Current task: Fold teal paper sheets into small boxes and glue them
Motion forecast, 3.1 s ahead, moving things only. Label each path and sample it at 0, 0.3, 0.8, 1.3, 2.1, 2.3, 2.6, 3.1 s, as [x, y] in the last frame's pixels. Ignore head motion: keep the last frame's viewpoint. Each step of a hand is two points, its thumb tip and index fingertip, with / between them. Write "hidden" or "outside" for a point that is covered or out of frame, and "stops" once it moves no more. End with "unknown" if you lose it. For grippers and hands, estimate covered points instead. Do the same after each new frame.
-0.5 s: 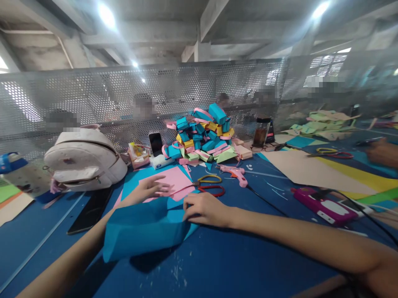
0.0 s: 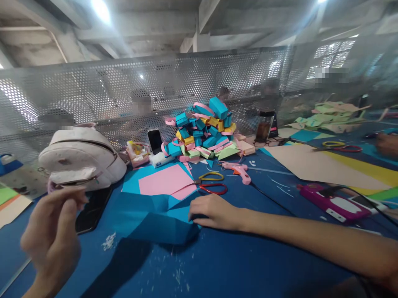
folded teal paper sheet: [155, 219] [157, 217] [174, 208] [170, 173] [155, 195] stops
left hand: [67, 201]/[79, 189] [153, 260]/[166, 256] [166, 204]/[163, 184] [152, 172]/[149, 155] [163, 209]/[169, 196] [162, 209]/[171, 199] stops
right hand: [193, 222]/[191, 222] [198, 226]/[192, 223] [200, 233]/[197, 224] unknown

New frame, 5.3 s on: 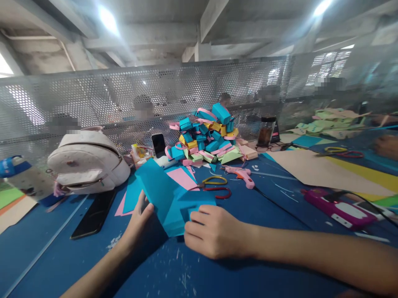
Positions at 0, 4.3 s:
folded teal paper sheet: [171, 203] [186, 208]
right hand: [187, 235]/[195, 239] [199, 232]/[188, 235]

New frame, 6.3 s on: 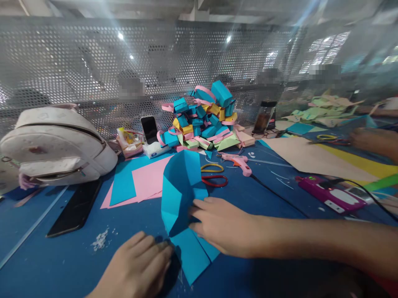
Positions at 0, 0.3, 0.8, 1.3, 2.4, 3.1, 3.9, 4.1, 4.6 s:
folded teal paper sheet: [183, 211] [182, 209] [174, 204] [174, 216] [166, 200] [159, 203] [159, 205] [157, 203] [157, 201]
left hand: [163, 256]/[174, 250] [159, 237]/[159, 241] [172, 221]/[170, 221] [172, 231]/[168, 209] [166, 225]/[171, 205] [167, 223]/[174, 206] stops
right hand: [202, 236]/[199, 234] [188, 237]/[183, 233] [171, 230]/[174, 223] [171, 213]/[183, 219] [181, 229]/[179, 229] [179, 223]/[180, 218] [177, 225]/[179, 218] [177, 226]/[177, 219] [174, 228]/[176, 222]

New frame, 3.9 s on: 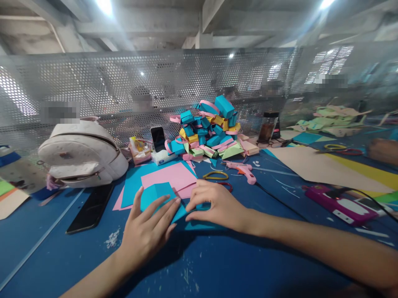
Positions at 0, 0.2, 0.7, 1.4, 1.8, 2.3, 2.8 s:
left hand: [175, 219]/[183, 202] [176, 218]/[182, 203] [176, 219]/[184, 203] [176, 219]/[189, 211] [179, 218]/[191, 210] [175, 219]/[190, 205] [167, 220]/[175, 194]
right hand: [185, 220]/[186, 215] [185, 221]/[185, 215] [183, 221]/[185, 218] [186, 217]/[185, 209] [187, 213]/[191, 213] [189, 210]/[192, 212] [192, 231]/[193, 234]

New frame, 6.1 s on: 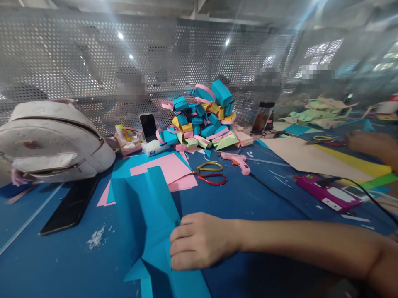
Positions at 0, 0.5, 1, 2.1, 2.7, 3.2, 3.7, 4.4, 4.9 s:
folded teal paper sheet: [154, 232] [156, 237] [166, 235] [165, 215] [171, 210] [162, 172] [164, 179] [161, 180] [163, 183]
right hand: [175, 263]/[172, 261] [176, 254]/[171, 251] [195, 263]/[187, 259] [189, 233]/[184, 237] [179, 228]/[168, 219] [174, 196]/[167, 175] [195, 214]/[180, 199] [239, 166]/[245, 170] [241, 160]/[239, 163]

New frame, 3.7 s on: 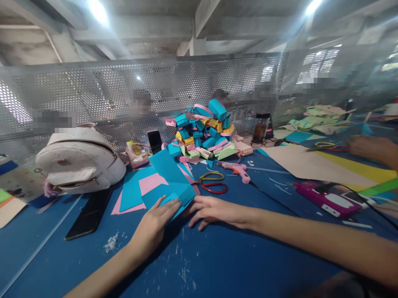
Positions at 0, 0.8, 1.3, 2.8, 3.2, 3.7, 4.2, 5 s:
folded teal paper sheet: [170, 187] [168, 189] [170, 191] [162, 184] stops
pink hot glue gun: hidden [239, 171] [239, 166] [209, 190] [208, 194] [207, 196] [208, 194] [210, 190]
left hand: [158, 220]/[184, 202] [158, 226]/[177, 212] [159, 221]/[173, 213] [154, 213]/[173, 203] [160, 218]/[174, 209] stops
right hand: [196, 216]/[184, 204] [239, 175]/[245, 179] [240, 170]/[239, 172] [209, 200]/[213, 205] [208, 202]/[209, 207] [207, 205]/[209, 207] [208, 203]/[214, 207] [209, 201]/[218, 211]

